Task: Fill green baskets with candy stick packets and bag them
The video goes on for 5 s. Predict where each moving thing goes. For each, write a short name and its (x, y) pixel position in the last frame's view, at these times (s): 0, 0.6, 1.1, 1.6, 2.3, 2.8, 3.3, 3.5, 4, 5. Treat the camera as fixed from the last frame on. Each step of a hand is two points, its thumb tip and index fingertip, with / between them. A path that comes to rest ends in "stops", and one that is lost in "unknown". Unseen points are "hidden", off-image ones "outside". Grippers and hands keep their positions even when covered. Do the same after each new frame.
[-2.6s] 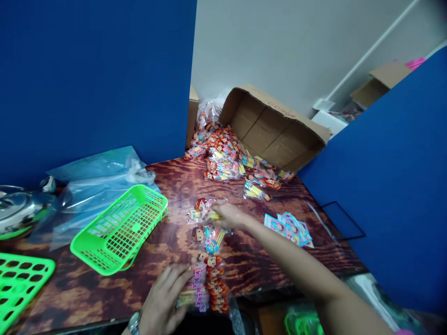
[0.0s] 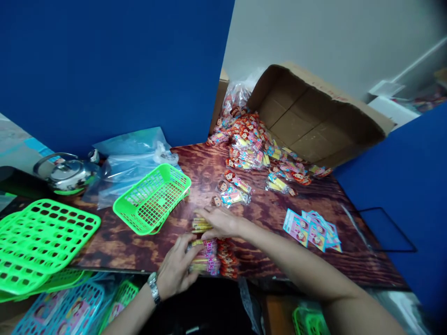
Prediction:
bundle of candy stick packets: (213, 259) (212, 255) (213, 249) stops
pink doll candy packet: (210, 225) (206, 226) (207, 228) (217, 223) (218, 224) (218, 225) (218, 225) (219, 225) (220, 224) (217, 224)
red-haired doll candy packet: (238, 181) (238, 181) (238, 181) (238, 181) (238, 181) (238, 181) (238, 181) (238, 181) (240, 174) (258, 176)
blue and yellow doll candy packet: (281, 185) (281, 185) (281, 185) (281, 185) (250, 192) (250, 192) (250, 192) (250, 192) (250, 192) (262, 197)
left hand: (196, 266)/(205, 246) (195, 266)/(205, 246) (198, 258)/(205, 235) (197, 253)/(205, 228) (194, 254)/(205, 230) (195, 254)/(204, 229) (194, 254)/(204, 229) (194, 255)/(204, 230) (200, 255)/(205, 230) (195, 257)/(204, 229)
right hand: (204, 238)/(196, 214) (207, 241)/(199, 220) (205, 231)/(202, 225) (227, 203)/(224, 200) (244, 183)/(246, 180) (258, 176)/(257, 175) (260, 184)/(259, 183) (259, 183)/(256, 184) (254, 186)/(242, 187) (267, 199)/(259, 195)

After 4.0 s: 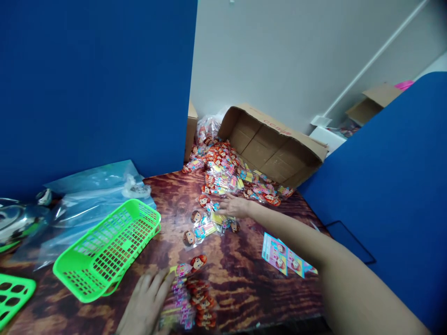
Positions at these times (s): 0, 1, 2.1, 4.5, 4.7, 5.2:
bundle of candy stick packets: (183, 298) (184, 298) (182, 307) (183, 310) (183, 309) (180, 308)
pink doll candy packet: (187, 268) (186, 267) (189, 274) (189, 279) stops
red-haired doll candy packet: (212, 204) (217, 211) (217, 211) hidden hidden hidden
blue doll candy packets: (203, 227) (203, 227) hidden (199, 222) (194, 225) (182, 236)
blue and yellow doll candy packet: (225, 221) (237, 224) (272, 220) stops
left hand: (169, 312)/(174, 276) (163, 315)/(174, 274) (160, 328)/(176, 278) (160, 328)/(177, 281) (160, 334)/(178, 282) (161, 334)/(177, 280)
right hand: (229, 213)/(217, 215) (242, 226)/(234, 222) unknown

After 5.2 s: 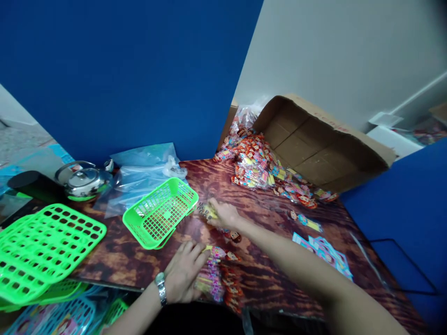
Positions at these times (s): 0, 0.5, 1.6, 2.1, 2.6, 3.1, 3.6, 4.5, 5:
bundle of candy stick packets: (214, 275) (214, 267) (216, 261) (216, 254) (213, 256) (207, 254) (211, 255) (221, 245) (178, 215)
blue doll candy packets: (215, 218) (213, 236) hidden hidden hidden hidden hidden hidden hidden
left hand: (199, 290)/(212, 253) (198, 284)/(212, 250) (207, 279)/(212, 247) (211, 271)/(207, 223) (208, 271)/(202, 224) (205, 270)/(198, 224) (189, 251)/(190, 230) (167, 262)/(163, 239) (143, 228)/(129, 214)
right hand: (210, 222)/(209, 204) (213, 248)/(204, 227) (209, 241)/(203, 232) (210, 268)/(203, 229) (211, 286)/(200, 232) (210, 279)/(198, 229) (210, 283)/(197, 227) (217, 256)/(210, 212) (178, 226)/(146, 204)

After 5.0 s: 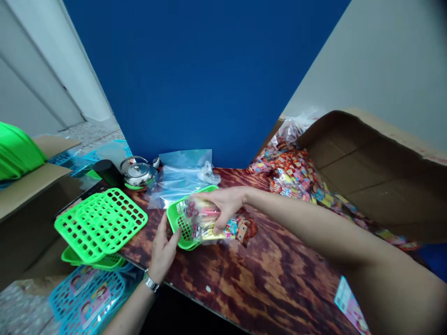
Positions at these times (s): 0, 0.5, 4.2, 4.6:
bundle of candy stick packets: (218, 223) (205, 224) (199, 224) (199, 224)
right hand: (218, 234)/(189, 205) (203, 237)/(179, 211) (274, 216)/(280, 202) (348, 241)/(353, 237)

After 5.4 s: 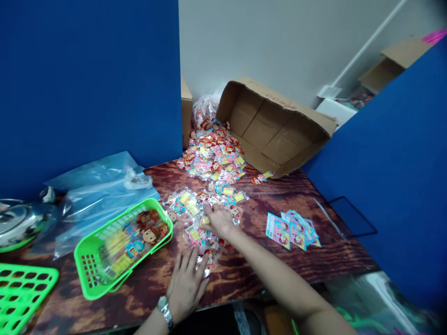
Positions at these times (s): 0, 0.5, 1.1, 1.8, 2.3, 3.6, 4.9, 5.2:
small stack of candy stick packets: (203, 244) (206, 252) (215, 236) (203, 240) (197, 237) (181, 264) (185, 259) (186, 259)
left hand: (204, 274)/(210, 253) (200, 287)/(208, 274) (185, 289)/(196, 276) (184, 275)/(184, 255) (184, 267)/(187, 249) (173, 275)/(156, 254) (178, 272)/(161, 248) (174, 274)/(164, 249)
right hand: (200, 225)/(203, 206) (195, 242)/(192, 232) (191, 214)/(191, 209) (196, 234)/(198, 230) (198, 246)/(201, 244) (173, 272)/(164, 256) (200, 261)/(190, 264) (199, 271)/(196, 271)

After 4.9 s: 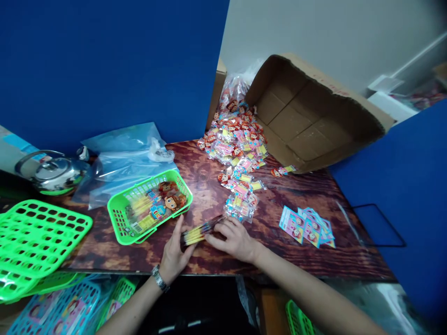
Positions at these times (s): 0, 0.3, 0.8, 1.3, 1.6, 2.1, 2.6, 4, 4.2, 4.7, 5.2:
small stack of candy stick packets: (201, 231) (202, 231) (204, 233) (205, 237) (205, 237) (205, 240) (206, 242) (205, 246) (205, 251) (207, 257) (207, 255)
left hand: (193, 241)/(181, 217) (190, 241)/(183, 218) (191, 241)/(186, 219) (191, 245)/(191, 225) (191, 246)/(191, 226) (191, 247)/(192, 227) (193, 248)/(193, 228) (194, 252)/(196, 233) (194, 254)/(198, 237) (194, 259)/(202, 245) (195, 259)/(200, 243)
right hand: (216, 235)/(206, 235) (215, 243)/(211, 243) (217, 237)/(218, 237) (239, 193)/(238, 186) (231, 190)/(221, 185) (234, 199)/(232, 199) (237, 186)/(244, 186) (215, 199)/(211, 185) (233, 202)/(236, 201) (217, 216)/(221, 211) (211, 214)/(216, 203)

